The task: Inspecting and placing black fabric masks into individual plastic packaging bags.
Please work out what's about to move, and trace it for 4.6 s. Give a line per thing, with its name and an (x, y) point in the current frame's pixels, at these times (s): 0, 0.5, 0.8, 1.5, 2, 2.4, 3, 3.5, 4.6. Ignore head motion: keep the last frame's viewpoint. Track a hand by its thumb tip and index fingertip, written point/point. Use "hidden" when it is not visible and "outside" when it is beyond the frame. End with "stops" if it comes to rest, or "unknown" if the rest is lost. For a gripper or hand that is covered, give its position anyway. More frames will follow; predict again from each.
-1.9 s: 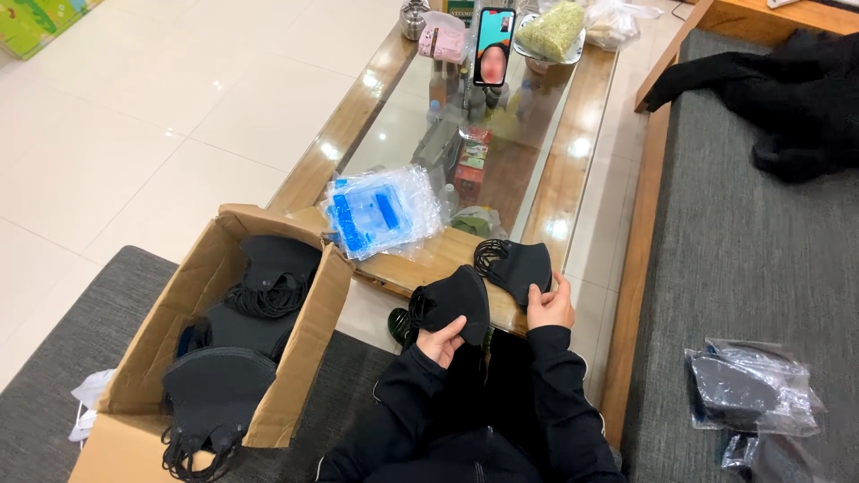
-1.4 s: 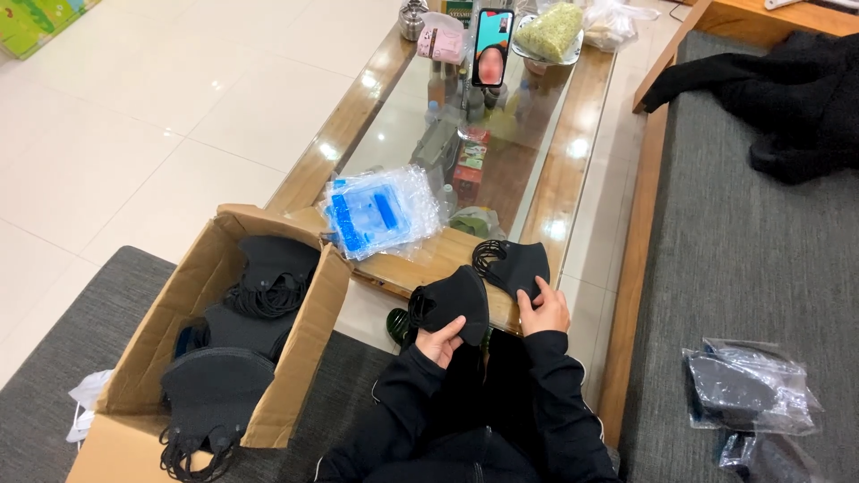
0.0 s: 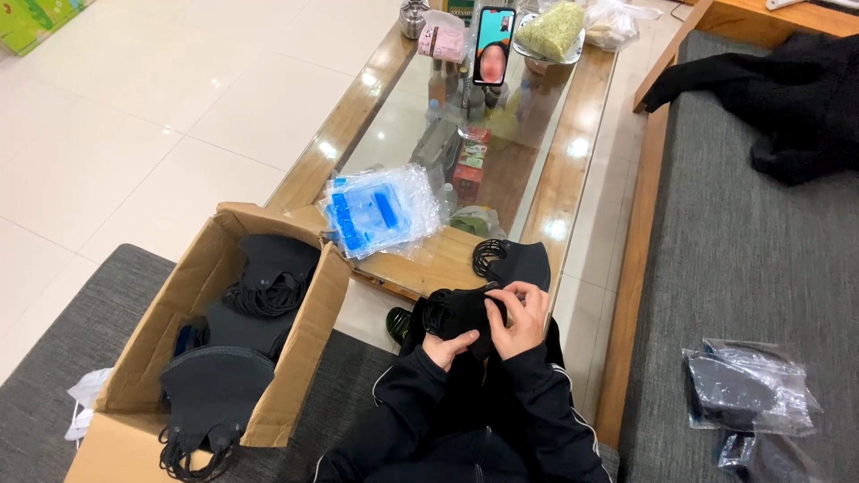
black fabric mask: (459, 311) (445, 301) (447, 304) (519, 265) (519, 265) (519, 265) (519, 265) (519, 265) hidden
black fabric mask: hidden hidden hidden hidden hidden hidden hidden (458, 310) (510, 264)
left hand: (491, 329)/(469, 311) (469, 317)/(449, 298) (470, 318)/(454, 299) (468, 318)/(455, 300) (469, 318)/(454, 300) (470, 320)/(456, 302) (473, 318)/(457, 301) (482, 324)/(459, 311) (464, 313)/(453, 299)
right hand: (485, 300)/(486, 294) (476, 314)/(478, 306) (477, 315)/(474, 306) (531, 284)/(539, 284) (530, 286)/(547, 266) (493, 295)/(496, 271) (496, 288)/(496, 272) (486, 294)/(486, 286) (522, 286)/(523, 283)

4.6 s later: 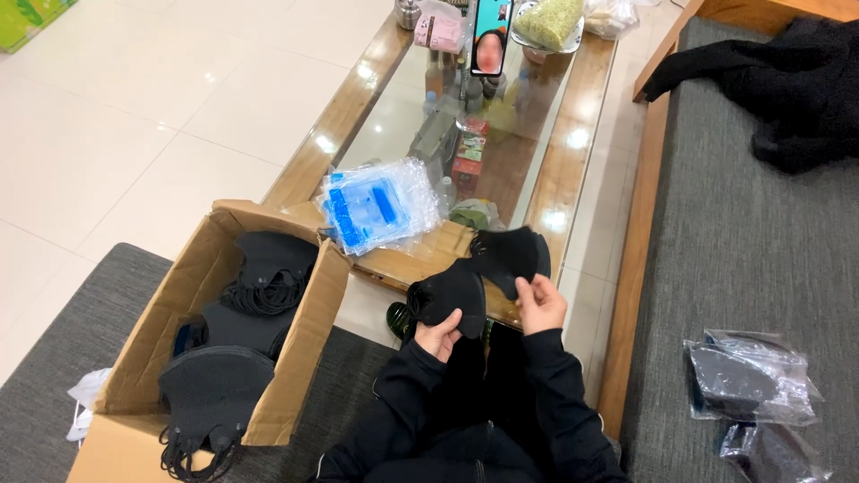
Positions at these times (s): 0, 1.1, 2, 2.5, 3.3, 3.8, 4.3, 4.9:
bunch of black fabric masks: (450, 298) (452, 301) (456, 308) (458, 314) (450, 298) (446, 309) stops
black fabric mask: hidden hidden hidden hidden (437, 312) (453, 301) (516, 266) (516, 269)
left hand: (462, 308)/(451, 294) (465, 313)/(452, 297) (463, 320)/(456, 302) (477, 322)/(460, 309) (463, 310)/(449, 300) (467, 314)/(447, 299) stops
right hand: (520, 279)/(522, 276) (515, 283)/(525, 268) (513, 290)/(524, 272) (496, 292)/(503, 273) (467, 322)/(469, 311) (483, 300)/(489, 291) (530, 279)/(537, 274) (515, 284)/(527, 272)

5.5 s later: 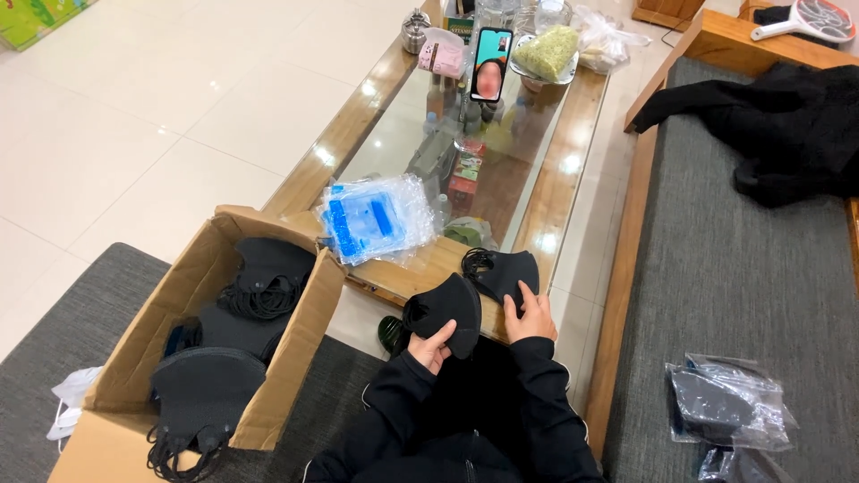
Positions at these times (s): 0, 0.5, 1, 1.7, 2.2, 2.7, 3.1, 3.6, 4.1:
black fabric mask: hidden hidden (450, 319) (435, 310) (476, 287) (509, 277) stops
left hand: (456, 322)/(445, 307) (461, 327)/(445, 309) (472, 337)/(447, 315) (461, 326)/(439, 310) stops
right hand: (509, 295)/(520, 285) (467, 319)/(483, 290) (473, 306)/(475, 285) (466, 324)/(468, 315) (493, 304)/(500, 297) (522, 294)/(530, 293) (500, 287)/(506, 268) (481, 295)/(486, 273) (481, 296)/(487, 273)

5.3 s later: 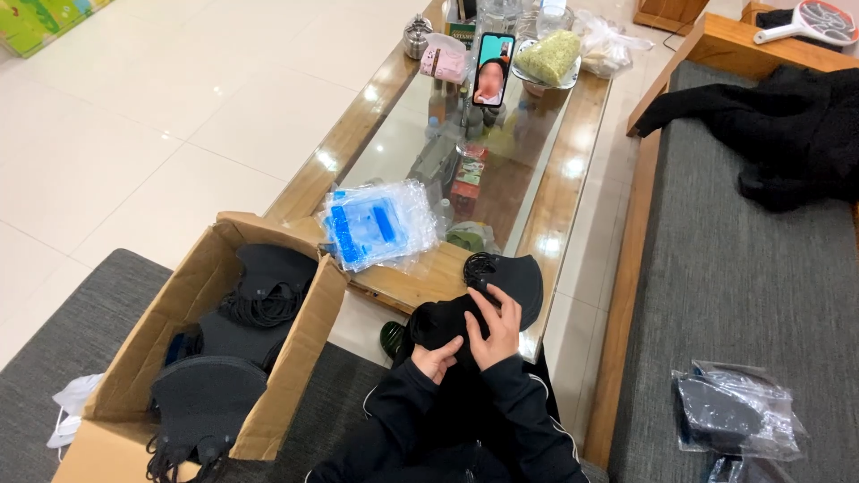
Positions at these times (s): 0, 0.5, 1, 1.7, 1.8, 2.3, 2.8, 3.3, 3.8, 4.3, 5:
black fabric mask: (448, 322) (436, 319) (438, 317) (510, 283) (511, 283) (511, 284) (511, 285) (511, 285) (511, 285) (511, 285) hidden
black fabric mask: hidden hidden hidden hidden hidden hidden hidden hidden (453, 328) (437, 318) (509, 279)
right hand: (466, 313)/(470, 289) (457, 327)/(460, 317) (466, 326)/(468, 318) (523, 297)/(528, 299) (524, 299)/(531, 299) (523, 301)/(530, 295) (498, 306)/(505, 294) (469, 326)/(482, 299) (479, 314)/(485, 309) (466, 332)/(469, 326) (513, 303)/(518, 302)

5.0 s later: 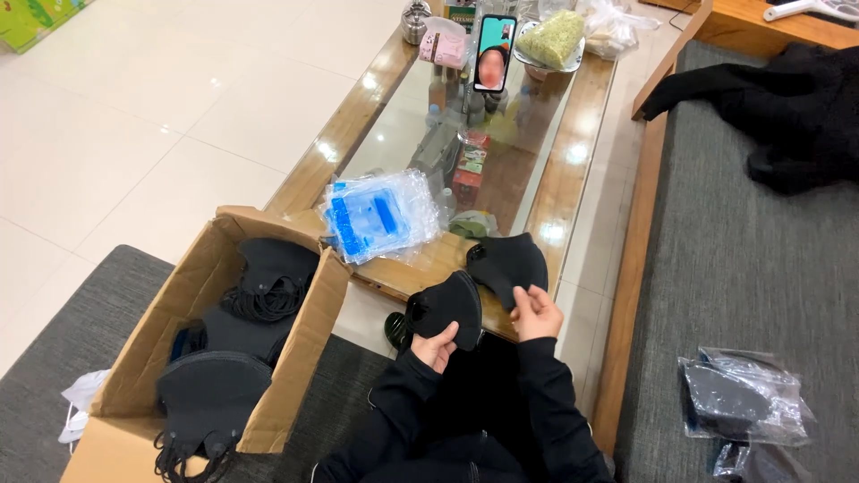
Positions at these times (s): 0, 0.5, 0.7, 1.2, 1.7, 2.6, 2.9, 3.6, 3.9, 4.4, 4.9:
black fabric mask: hidden hidden hidden hidden hidden (446, 327) (443, 329) (436, 319) (447, 314) (513, 272) (517, 277)
left hand: (459, 321)/(440, 304) (461, 322)/(440, 303) (462, 325)/(440, 306) (457, 327)/(448, 306) (456, 326)/(445, 304) (464, 339)/(455, 315) (464, 336)/(458, 316) (455, 330)/(447, 310) stops
right hand: (516, 291)/(520, 290) (530, 289)/(542, 285) (531, 289)/(552, 279) (515, 294)/(528, 279) (516, 294)/(527, 279) (472, 307)/(478, 279) (470, 310)/(467, 303) (472, 328)/(473, 317) (475, 320)/(468, 316) (525, 287)/(534, 287) (523, 292)/(542, 278)

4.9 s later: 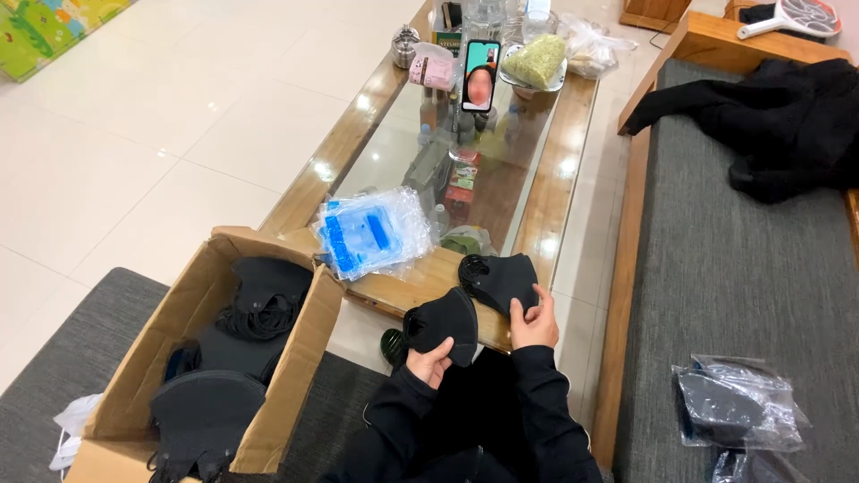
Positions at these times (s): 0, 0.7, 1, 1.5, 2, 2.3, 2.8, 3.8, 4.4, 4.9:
black fabric mask: hidden hidden hidden (445, 333) (445, 332) (430, 327) (434, 330) (491, 278) (490, 274) (508, 286)
right hand: (515, 300)/(534, 287) (507, 307)/(516, 293) (466, 322)/(480, 296) (466, 318)/(463, 295) (470, 328)/(470, 311) (457, 346)/(462, 331) (468, 337)/(468, 329) (504, 299)/(507, 298) (506, 294)/(509, 294) (524, 301)/(532, 297)

